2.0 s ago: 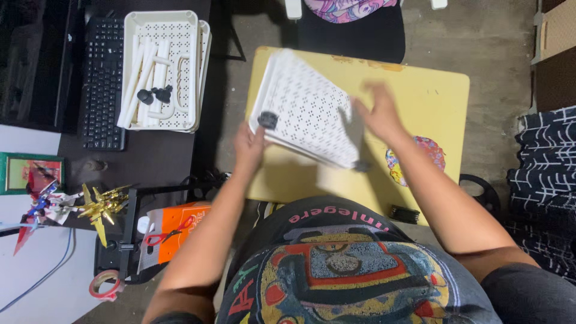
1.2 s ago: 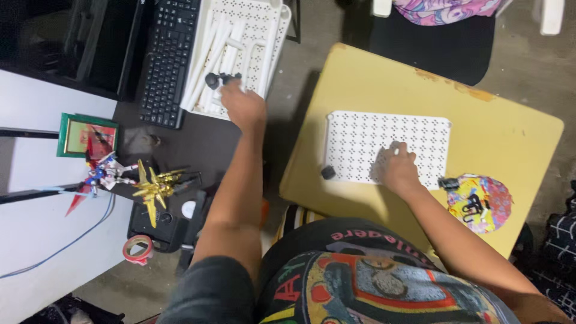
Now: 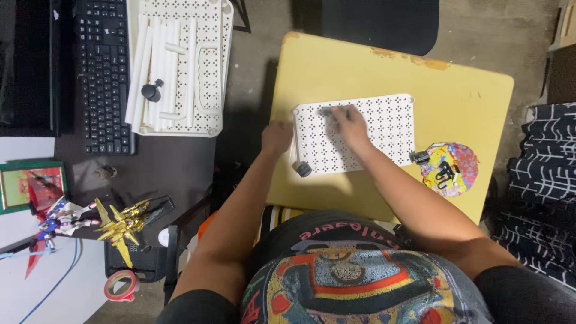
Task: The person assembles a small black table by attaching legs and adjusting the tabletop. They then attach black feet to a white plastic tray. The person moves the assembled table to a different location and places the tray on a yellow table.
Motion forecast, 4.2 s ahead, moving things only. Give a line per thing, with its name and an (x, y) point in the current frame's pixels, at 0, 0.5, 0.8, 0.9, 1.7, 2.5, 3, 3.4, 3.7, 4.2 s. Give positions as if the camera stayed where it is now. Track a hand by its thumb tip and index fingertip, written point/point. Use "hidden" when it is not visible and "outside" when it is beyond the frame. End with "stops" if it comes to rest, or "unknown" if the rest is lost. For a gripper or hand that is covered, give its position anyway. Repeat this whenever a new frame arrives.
white perforated plastic tray: (355, 134) (355, 130) (366, 131) (357, 135) (368, 170) (362, 172) (362, 173) (360, 174) (346, 152) (344, 154)
black caster wheel: (328, 112) (406, 121) (400, 124) (402, 125) (455, 168) (425, 187) (411, 185) (401, 180) (304, 96) (284, 115)
left hand: (295, 121)/(286, 124) (297, 109)/(302, 124) (330, 98)/(337, 107) (342, 102)/(347, 114) (406, 158)/(397, 111) (406, 172)/(383, 144) (406, 180)/(391, 150) (398, 172)/(385, 146) (296, 108)/(294, 109) (253, 113)/(253, 114)
right hand: (336, 109)/(334, 114) (409, 120)/(416, 119) (402, 117)/(399, 116) (403, 119)/(400, 114) (425, 151)/(433, 145) (428, 166)/(426, 133) (407, 167)/(399, 131) (401, 162)/(392, 128) (371, 142)/(364, 120) (330, 178)/(328, 160)

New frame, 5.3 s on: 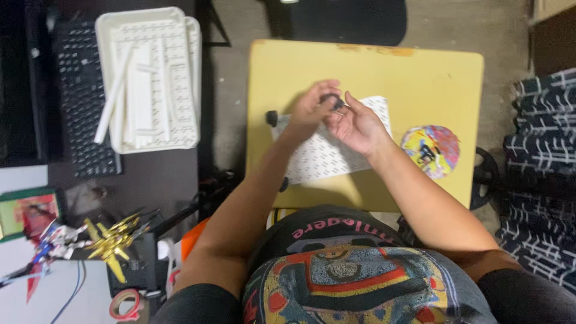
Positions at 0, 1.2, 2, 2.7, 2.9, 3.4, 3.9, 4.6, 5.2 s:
white perforated plastic tray: (333, 144) (339, 140) (341, 136) (347, 139) (350, 136) (349, 139) (341, 141) (346, 128) (381, 106)
black caster wheel: (272, 118) (272, 118) (272, 118) (272, 118) (272, 118) (272, 118) (272, 118) (273, 108) (305, 97)
black caster wheel: (332, 101) hidden hidden (386, 105) (386, 104) (392, 109) (402, 105) (405, 89) hidden
left hand: (331, 101)/(335, 86) (377, 137)/(385, 111) (380, 135)/(384, 112) (382, 133)/(388, 103) (390, 134)/(390, 102) (393, 122)/(391, 100) (390, 120)/(387, 98) (302, 136)/(282, 133) (289, 102)/(296, 103)
right hand: (347, 93)/(328, 99) (393, 103)/(389, 93) (389, 98)/(390, 90) (390, 99)/(392, 103) (398, 101)/(395, 104) (392, 108)/(392, 104) (397, 112)/(397, 117) (415, 110)/(394, 113) (324, 118)/(314, 117)

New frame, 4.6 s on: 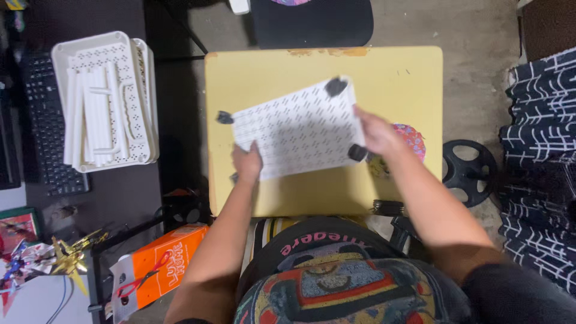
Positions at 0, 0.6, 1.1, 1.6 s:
white perforated plastic tray: (295, 130) (304, 107) (292, 115) (286, 111)
left hand: (256, 141)/(240, 139) (220, 111)/(238, 111) (248, 138)/(236, 128) (243, 146)/(240, 160)
right hand: (354, 106)/(339, 110) (248, 124)/(240, 123) (355, 112)/(370, 100) (348, 124)/(348, 131)

